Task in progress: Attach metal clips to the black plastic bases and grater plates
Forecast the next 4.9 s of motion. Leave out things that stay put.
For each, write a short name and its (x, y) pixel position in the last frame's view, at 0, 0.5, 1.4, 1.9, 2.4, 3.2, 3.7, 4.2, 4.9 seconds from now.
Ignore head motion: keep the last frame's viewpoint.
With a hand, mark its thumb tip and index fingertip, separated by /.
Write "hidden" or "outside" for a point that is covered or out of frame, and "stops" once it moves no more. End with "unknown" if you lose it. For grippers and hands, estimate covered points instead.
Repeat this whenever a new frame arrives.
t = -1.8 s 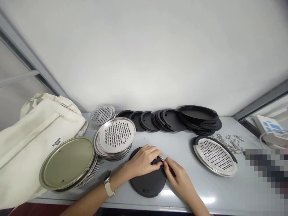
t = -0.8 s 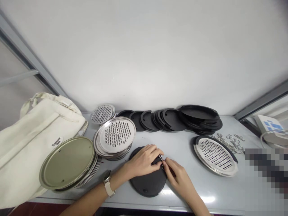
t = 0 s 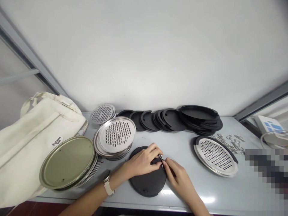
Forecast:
right hand: (164, 164)/(165, 170) (164, 165)/(164, 171) (163, 165)/(168, 173) (163, 166)/(168, 173) (163, 166)/(169, 175) (164, 166)/(167, 173) stops

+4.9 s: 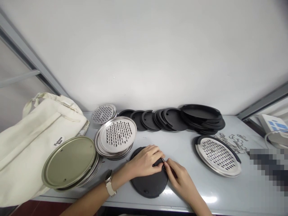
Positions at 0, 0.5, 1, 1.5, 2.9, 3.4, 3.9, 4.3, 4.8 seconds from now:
left hand: (161, 163)/(163, 161) (161, 163)/(166, 160) (162, 163)/(166, 160) (161, 164)/(165, 157) (162, 164)/(164, 163) (162, 165)/(168, 159) (162, 166)/(168, 159) (161, 164)/(168, 158) (161, 163)/(166, 157)

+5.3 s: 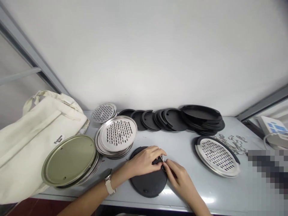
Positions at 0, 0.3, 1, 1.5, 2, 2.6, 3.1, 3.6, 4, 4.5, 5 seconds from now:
left hand: (161, 163)/(167, 158) (161, 165)/(167, 159) (161, 165)/(167, 159) (162, 167)/(168, 159) (162, 165)/(168, 158) (161, 165)/(167, 158) (162, 166)/(168, 159) (162, 167)/(168, 160) (162, 166)/(168, 159) (162, 168)/(169, 160) (161, 169)/(167, 157)
right hand: (165, 165)/(166, 172) (166, 166)/(167, 172) (166, 167)/(168, 173) (166, 167)/(168, 175) (171, 165)/(172, 175) (166, 165)/(166, 170) (165, 166)/(168, 174) (166, 166)/(169, 174) (165, 166)/(169, 173) (165, 166)/(170, 175) (165, 166)/(171, 175)

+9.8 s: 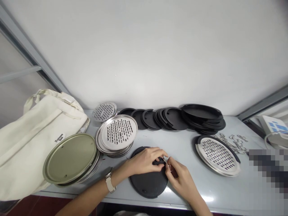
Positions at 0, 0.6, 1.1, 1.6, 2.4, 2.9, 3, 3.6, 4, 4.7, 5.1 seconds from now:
left hand: (162, 166)/(169, 159) (162, 165)/(170, 160) (162, 166)/(171, 160) (162, 166)/(169, 156) (162, 166)/(169, 158) (162, 166)/(170, 158) (162, 166)/(170, 158) (163, 166)/(170, 158) (161, 159)/(166, 152) (158, 155)/(164, 154) (161, 159)/(164, 156)
right hand: (166, 166)/(168, 171) (167, 167)/(170, 173) (167, 167)/(169, 172) (168, 165)/(173, 172) (166, 167)/(170, 174) (167, 167)/(168, 173) (167, 167)/(168, 173) (167, 166)/(169, 173) (172, 163)/(174, 172) (167, 162)/(166, 167) (166, 162)/(166, 167)

